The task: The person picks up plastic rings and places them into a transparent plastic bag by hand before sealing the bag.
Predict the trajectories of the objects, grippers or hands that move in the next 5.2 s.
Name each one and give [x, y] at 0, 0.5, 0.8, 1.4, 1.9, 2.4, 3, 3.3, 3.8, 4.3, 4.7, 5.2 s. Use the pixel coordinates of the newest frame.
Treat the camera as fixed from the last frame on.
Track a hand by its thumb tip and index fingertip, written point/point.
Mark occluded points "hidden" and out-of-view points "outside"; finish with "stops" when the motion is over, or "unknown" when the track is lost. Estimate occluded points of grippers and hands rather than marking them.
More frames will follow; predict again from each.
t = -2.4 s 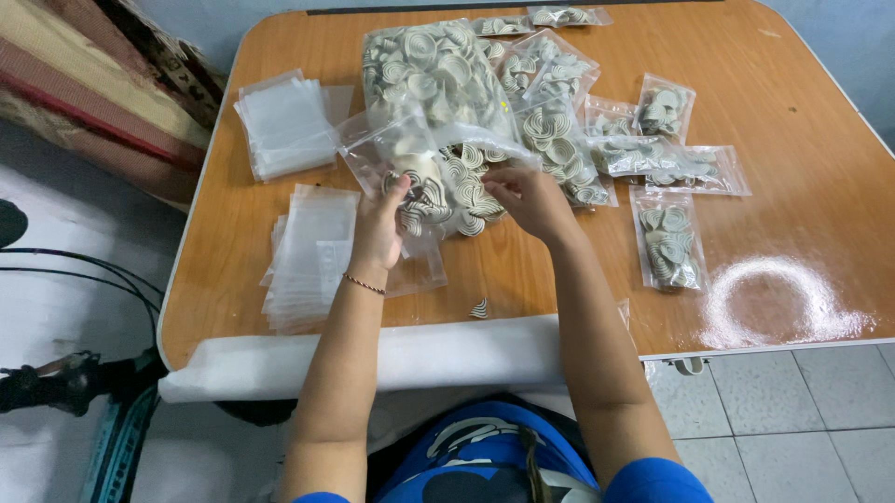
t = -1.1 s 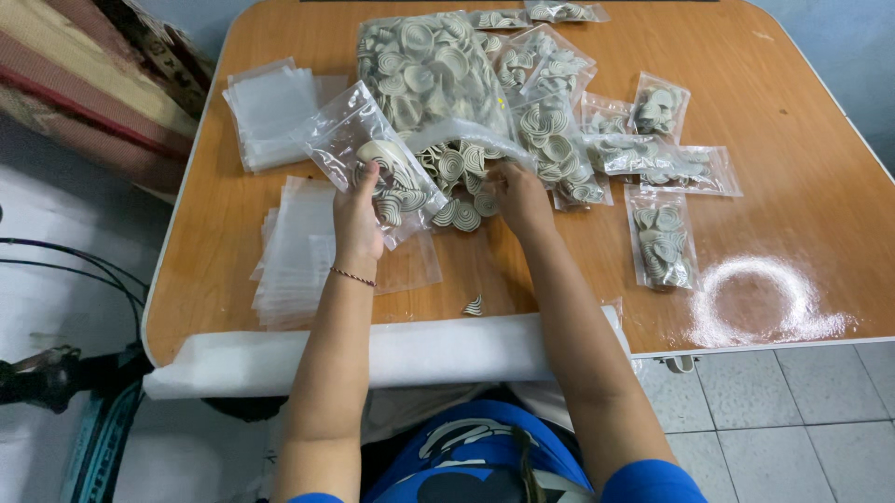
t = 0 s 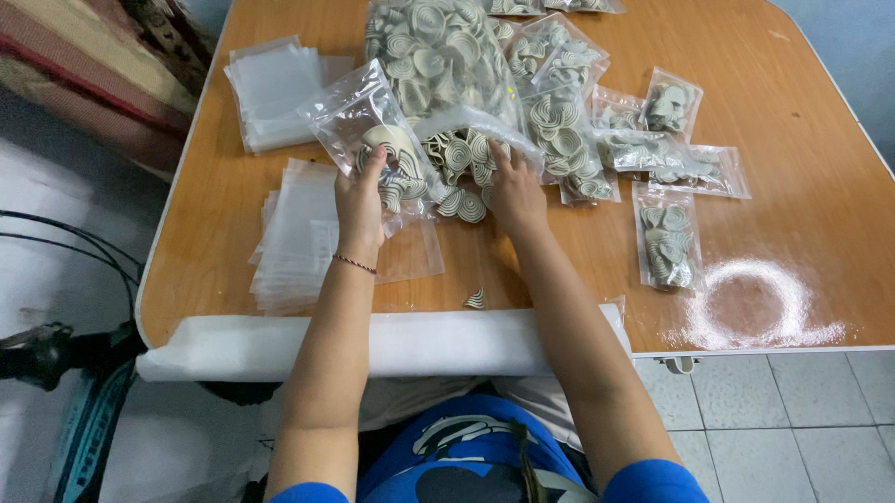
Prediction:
small clear zip bag of spiral pieces: [375, 142] [380, 144] [381, 146] [396, 149] [396, 150] [411, 160] [441, 168] [454, 177] [460, 183] stops
striped spiral ring: hidden hidden hidden hidden hidden [522, 166] [535, 136] [555, 149] [527, 170] [518, 163] [499, 169] [486, 173]
left hand: [387, 140]/[372, 135] [390, 137]/[370, 134] [392, 144]/[376, 141] [408, 156]/[399, 141] [406, 159]/[398, 148] [423, 167]/[412, 156] [441, 185]/[435, 162] [455, 201]/[453, 174] [464, 204]/[460, 178] [468, 206]/[467, 183] [467, 204]/[462, 181] [472, 204]/[465, 175]
right hand: [498, 182]/[491, 139] [496, 180]/[501, 168] [503, 181]/[503, 148] [506, 168]/[510, 159] [498, 175]/[495, 171] [509, 173]/[511, 165] [529, 144]/[534, 132] [561, 153]/[565, 141] [535, 176]/[538, 171] [522, 165]/[532, 159] [508, 166]/[514, 155] [501, 162]/[503, 157]

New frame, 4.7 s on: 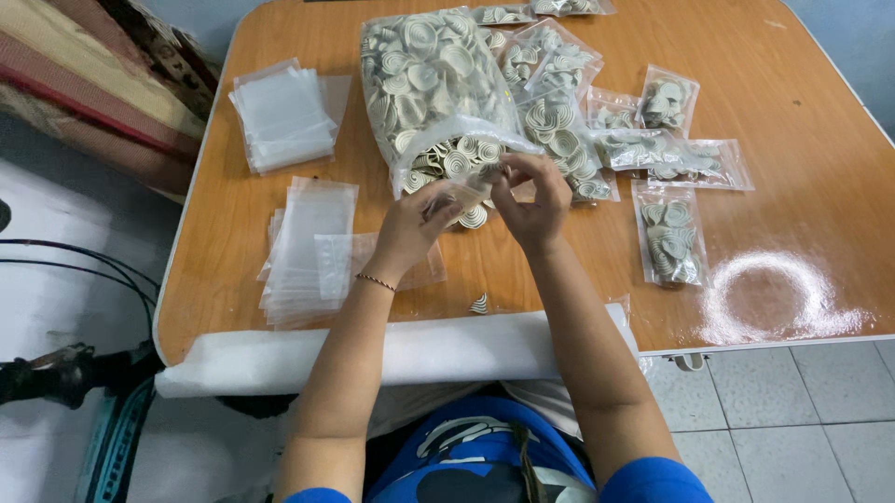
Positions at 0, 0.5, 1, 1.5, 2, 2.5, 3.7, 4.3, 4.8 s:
striped spiral ring: [488, 173] [475, 178] [470, 180] hidden hidden hidden [467, 188] [457, 165] hidden
left hand: [461, 209]/[455, 187] [466, 209]/[457, 181] [461, 209]/[452, 181] [461, 210]/[455, 183] [464, 210]/[457, 183] [456, 208]/[455, 180] [453, 209]/[452, 185] [438, 186]/[448, 161] [475, 219]/[454, 164]
right hand: [497, 169]/[501, 158] [490, 166]/[491, 161] [491, 169]/[490, 167] [478, 184]/[481, 181] [485, 178]/[491, 182] [495, 175]/[481, 176] [487, 174]/[484, 166] [481, 163]/[487, 141] [469, 172]/[482, 129]

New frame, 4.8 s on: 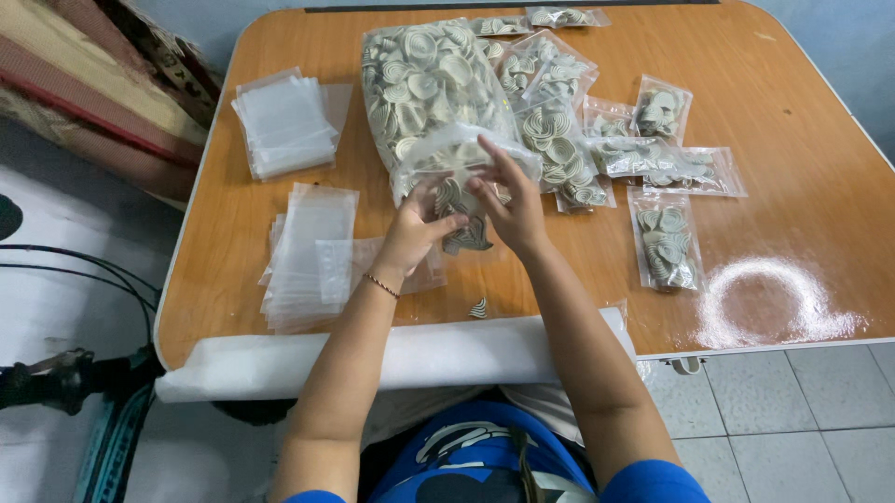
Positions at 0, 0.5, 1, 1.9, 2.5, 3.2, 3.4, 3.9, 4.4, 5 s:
small clear zip bag of spiral pieces: [456, 207] [439, 192] [392, 168] [399, 177] [410, 186] [441, 228] [457, 254] [450, 268] [444, 255] [443, 251]
striped spiral ring: hidden hidden hidden hidden [479, 195] [543, 160] [555, 148] [502, 169] [493, 181] [498, 176]
left hand: [476, 224]/[456, 171] [458, 209]/[442, 181] [416, 177]/[392, 161] [414, 177]/[393, 158] [439, 188]/[418, 173] [449, 212]/[444, 195] [470, 234]/[473, 215] [481, 264]/[482, 237] [476, 243]/[472, 211] [469, 239]/[467, 201]
right hand: [470, 178]/[483, 137] [466, 189]/[474, 152] [526, 151]/[504, 152] [485, 208]/[477, 195] [487, 191]/[483, 186] [548, 157]/[546, 135] [556, 146]/[554, 142] [494, 173]/[497, 162] [491, 182]/[487, 174] [493, 181]/[492, 175]

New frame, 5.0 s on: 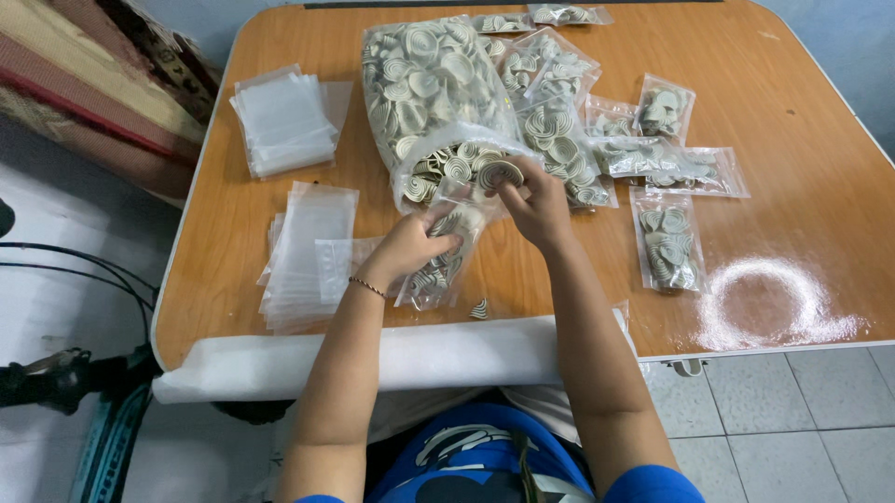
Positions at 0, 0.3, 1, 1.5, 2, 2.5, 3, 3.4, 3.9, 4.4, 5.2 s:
small clear zip bag of spiral pieces: [443, 251] [441, 251] [441, 254] [438, 245] [443, 245] [442, 237] [443, 233] [443, 234] [451, 206] [425, 192] [353, 181]
striped spiral ring: [499, 176] [494, 187] [493, 191] [486, 194] [486, 188] [474, 204] [472, 211] hidden hidden hidden hidden
left hand: [469, 240]/[468, 201] [469, 242]/[468, 205] [481, 251]/[474, 207] [457, 243]/[458, 218] [465, 236]/[464, 200] [468, 231]/[459, 203] [466, 225]/[462, 198] [463, 210]/[466, 194] [432, 180]/[448, 168] [443, 195]/[429, 160] [334, 157]/[314, 148]
right hand: [494, 181]/[493, 175] [494, 189]/[482, 192] [491, 194]/[483, 190] [490, 197]/[479, 186] [492, 191]/[492, 171] [488, 191]/[483, 182] [484, 195]/[479, 190] [476, 200]/[482, 196] [486, 183]/[486, 149] [517, 160]/[516, 130] [478, 210]/[474, 198]

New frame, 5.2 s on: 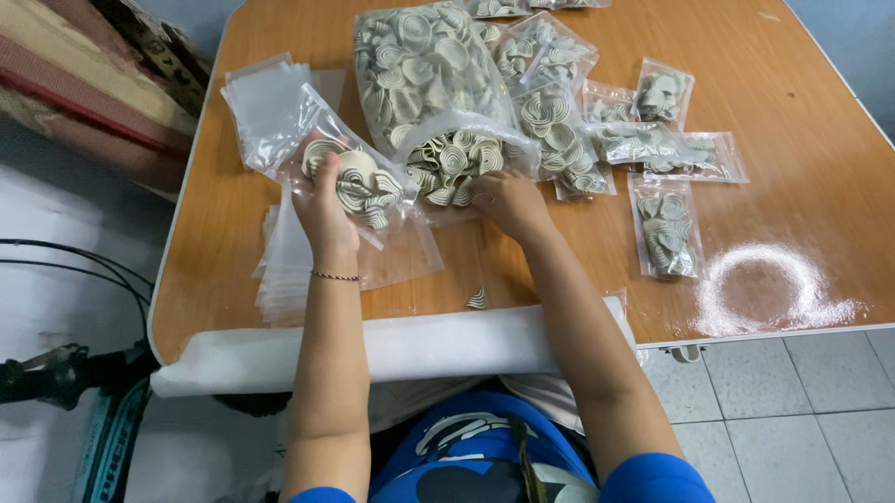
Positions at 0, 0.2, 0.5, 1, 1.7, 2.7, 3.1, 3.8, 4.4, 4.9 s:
small clear zip bag of spiral pieces: [347, 173] [346, 173] [350, 174] [352, 174] [358, 175] [363, 174] [363, 175] [369, 175] [413, 210] [430, 242]
left hand: [327, 149]/[306, 140] [331, 151]/[311, 138] [335, 152]/[317, 138] [337, 154]/[318, 139] [353, 157]/[336, 139] [365, 155]/[349, 138] [366, 156]/[350, 138] [372, 159]/[357, 139] [429, 188]/[422, 166] [458, 234]/[455, 198]
right hand: [474, 201]/[471, 188] [480, 197]/[475, 182] [456, 207]/[445, 188] [492, 182]/[483, 162] [472, 178]/[487, 140] [476, 188]/[479, 167] [472, 189]/[476, 173] [472, 173]/[474, 162] [498, 152]/[491, 139] [513, 145]/[510, 131]

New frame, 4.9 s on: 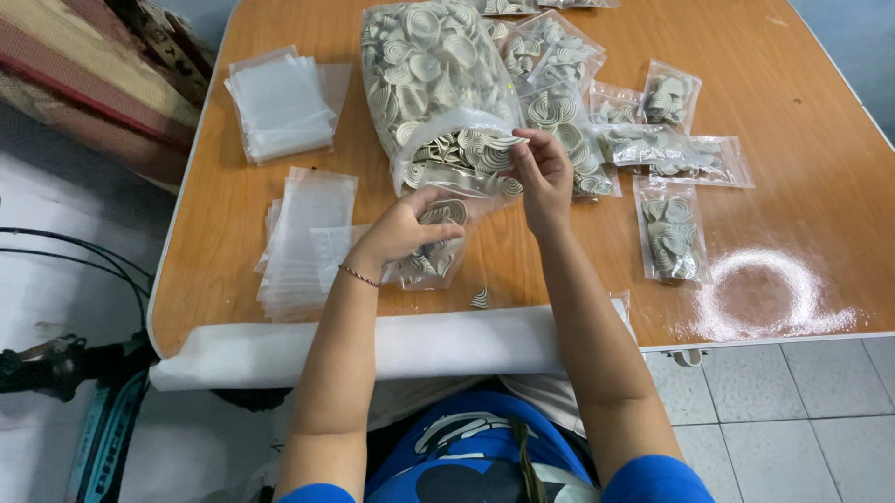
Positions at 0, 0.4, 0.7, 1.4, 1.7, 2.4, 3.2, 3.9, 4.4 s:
small clear zip bag of spiral pieces: [435, 239] [434, 236] [432, 233] [429, 236] [430, 238] [433, 238] [427, 227] [429, 204] [432, 209]
striped spiral ring: [499, 151] [500, 151] [499, 148] [482, 162] [483, 159] [489, 161] [481, 185] [456, 176] [456, 182]
left hand: [464, 232]/[461, 196] [460, 224]/[459, 195] [461, 219]/[459, 189] [464, 220]/[462, 191] [460, 231]/[458, 200] [465, 236]/[466, 212] [461, 235]/[458, 177] [456, 208]/[426, 140] [453, 221]/[441, 138]
right hand: [521, 143]/[519, 129] [524, 144]/[520, 128] [520, 143]/[519, 125] [498, 160]/[494, 141] [506, 158]/[497, 145] [512, 156]/[502, 141] [486, 172]/[488, 160] [482, 178]/[483, 173] [476, 177]/[479, 172]

